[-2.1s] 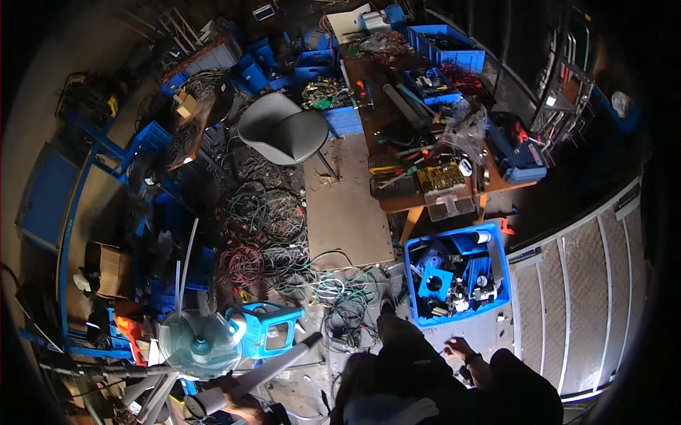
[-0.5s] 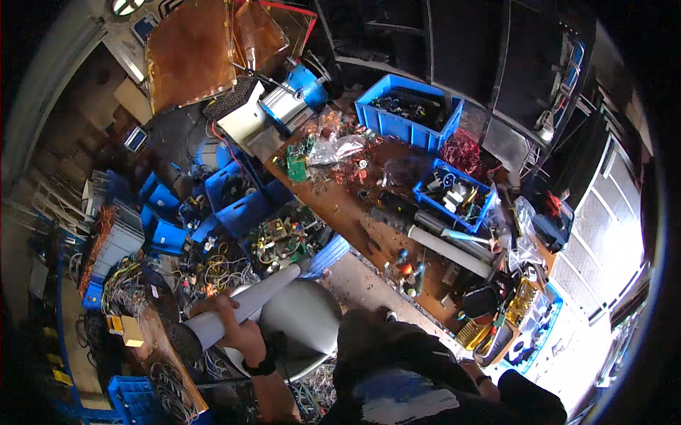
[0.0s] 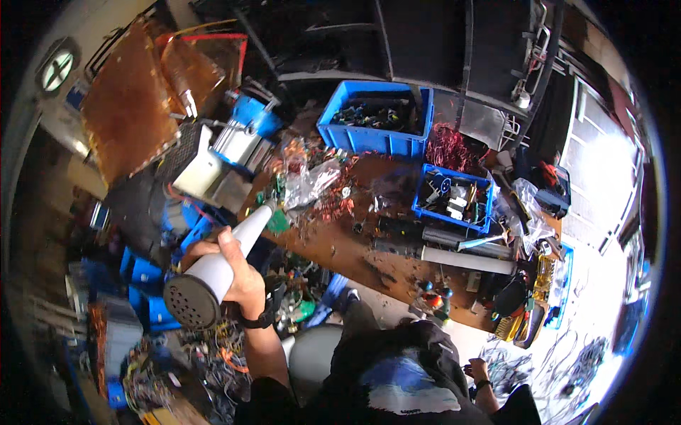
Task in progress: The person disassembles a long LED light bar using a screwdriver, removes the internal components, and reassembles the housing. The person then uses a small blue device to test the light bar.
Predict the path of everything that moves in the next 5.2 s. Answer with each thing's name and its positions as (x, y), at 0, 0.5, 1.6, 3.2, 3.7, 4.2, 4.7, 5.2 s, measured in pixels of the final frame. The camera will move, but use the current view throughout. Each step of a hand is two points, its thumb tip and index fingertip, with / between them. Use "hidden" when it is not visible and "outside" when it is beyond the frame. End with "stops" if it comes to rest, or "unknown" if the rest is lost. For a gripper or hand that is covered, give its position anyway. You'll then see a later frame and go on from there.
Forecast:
long white LED light bar: (226, 258) (250, 150) (342, 242) (348, 253) stops
green-handled screwdriver: hidden hidden hidden (461, 345) (381, 322) stops
left hand: (220, 229)/(218, 245) (252, 133)/(243, 141) (358, 269)/(357, 268) (363, 290)/(366, 277) stops
right hand: (468, 361)/(468, 362) (438, 391)/(439, 390) (392, 323)/(393, 317) (453, 362)/(461, 353) (384, 333)/(389, 327) (380, 329)/(384, 323) stops

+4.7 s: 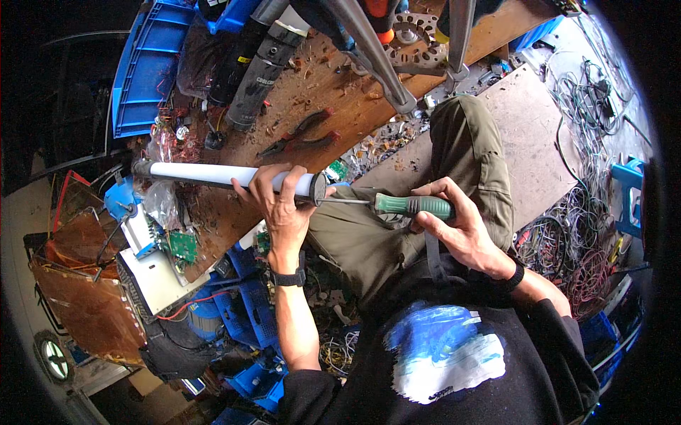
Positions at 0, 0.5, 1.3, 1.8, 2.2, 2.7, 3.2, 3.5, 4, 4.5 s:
green-handled screwdriver: (395, 205) (395, 205) (396, 204) (395, 206) (394, 207) (395, 203) (398, 200) (407, 190) (411, 191) (403, 195)
right hand: (420, 216)/(418, 195) (419, 221)/(417, 199) (420, 215)/(418, 196) (423, 211)/(415, 203) (421, 206)/(411, 203) (422, 204)/(424, 193) (419, 207)/(432, 175) (439, 186)/(442, 170) (442, 189)/(437, 181) (426, 202)/(434, 173)

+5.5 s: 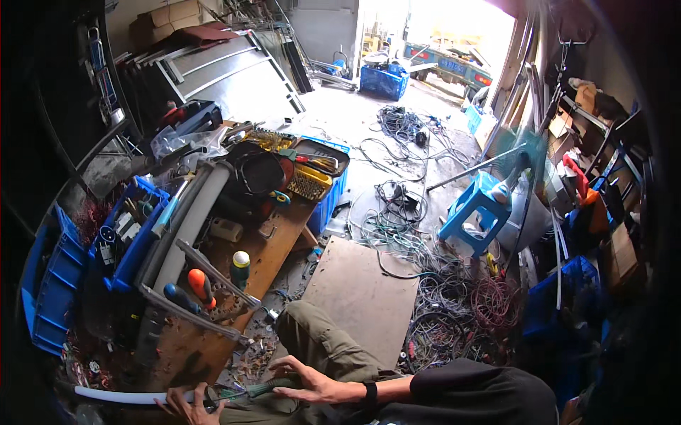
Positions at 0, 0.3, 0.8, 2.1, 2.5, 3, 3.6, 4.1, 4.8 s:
green-handled screwdriver: (255, 391) (257, 390) (257, 386) (262, 382) stops

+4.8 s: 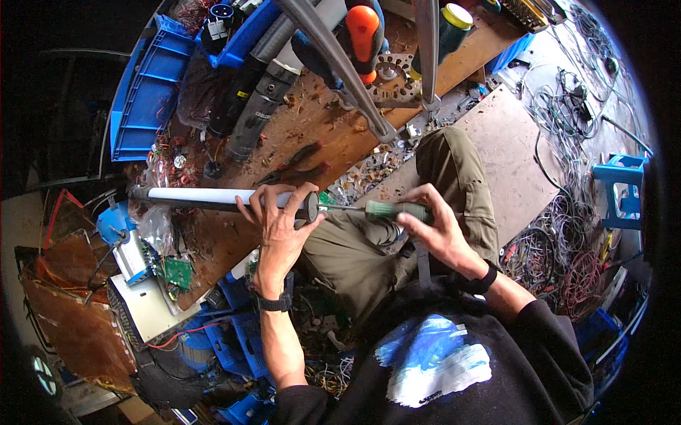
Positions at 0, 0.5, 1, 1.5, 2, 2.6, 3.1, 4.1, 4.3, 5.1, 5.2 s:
right hand: (401, 212)/(404, 202) (410, 202)/(409, 194) (409, 201)/(413, 189) (408, 207)/(413, 186) (407, 204)/(410, 189) (408, 215)/(413, 188) (409, 205)/(414, 182) (409, 202)/(412, 180) (411, 201)/(412, 179) (402, 202)/(407, 181) (404, 202)/(408, 184)

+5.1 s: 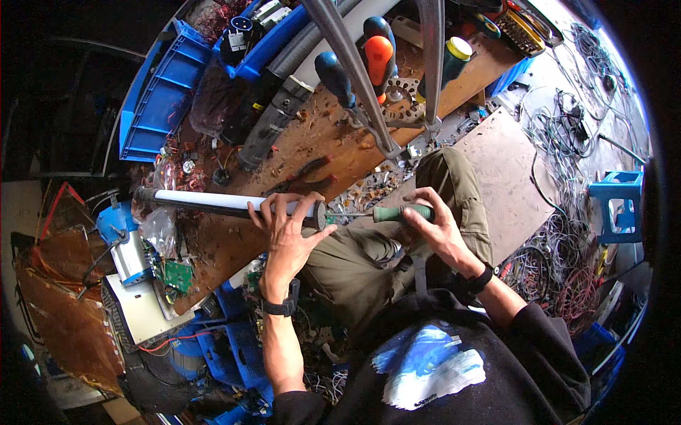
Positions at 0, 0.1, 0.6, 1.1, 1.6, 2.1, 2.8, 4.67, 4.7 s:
long white LED light bar: (230, 204) (229, 204) (229, 204) (228, 204) (226, 205) (228, 205) (232, 204) (214, 238) (213, 239)
green-handled screwdriver: (386, 215) (386, 215) (400, 217) (371, 212) (352, 216) (358, 218) (410, 221) (325, 257) (325, 255)
left hand: (331, 228)/(316, 199) (331, 229)/(316, 199) (330, 228)/(316, 197) (325, 227)/(323, 198) (323, 228)/(324, 198) (323, 230)/(324, 197) (336, 232)/(326, 197) (284, 256)/(261, 246) (284, 257)/(261, 247)
right hand: (402, 216)/(408, 196) (404, 216)/(408, 199) (406, 214)/(415, 199) (359, 223)/(361, 209) (333, 220)/(337, 210) (340, 227)/(346, 209) (438, 176)/(433, 181) (299, 273)/(288, 252) (297, 272)/(287, 253)

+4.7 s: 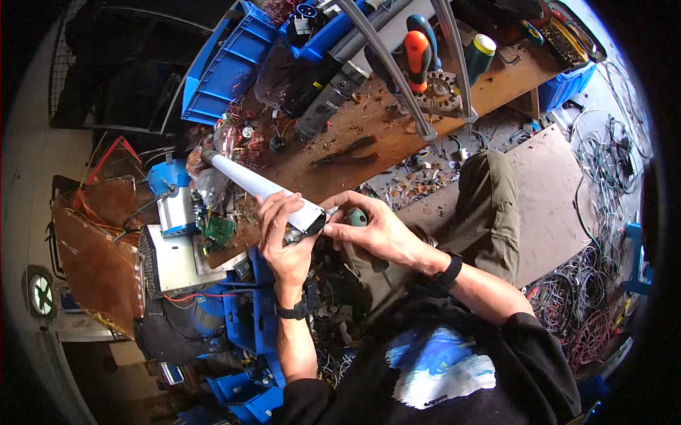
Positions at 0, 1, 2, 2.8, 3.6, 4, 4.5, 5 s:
long white LED light bar: (261, 189) (262, 190) (233, 183) (250, 171) (257, 185) (264, 190) (270, 198) (271, 208)
green-handled screwdriver: (356, 220) (338, 205) (333, 152) (345, 193) (352, 207) (359, 219) (374, 244) (388, 254)
left hand: (321, 218)/(301, 202) (327, 220)/(300, 216) (276, 209)/(245, 179) (307, 202)/(288, 168) (315, 225)/(291, 198) (338, 241)/(318, 211) (263, 191)/(272, 186) (276, 201)/(284, 203)
right hand: (328, 230)/(324, 213) (330, 223)/(322, 199) (296, 173)/(303, 167) (317, 199)/(328, 188) (325, 211)/(321, 196) (345, 227)/(337, 209) (366, 252)/(349, 235) (381, 265)/(364, 251)

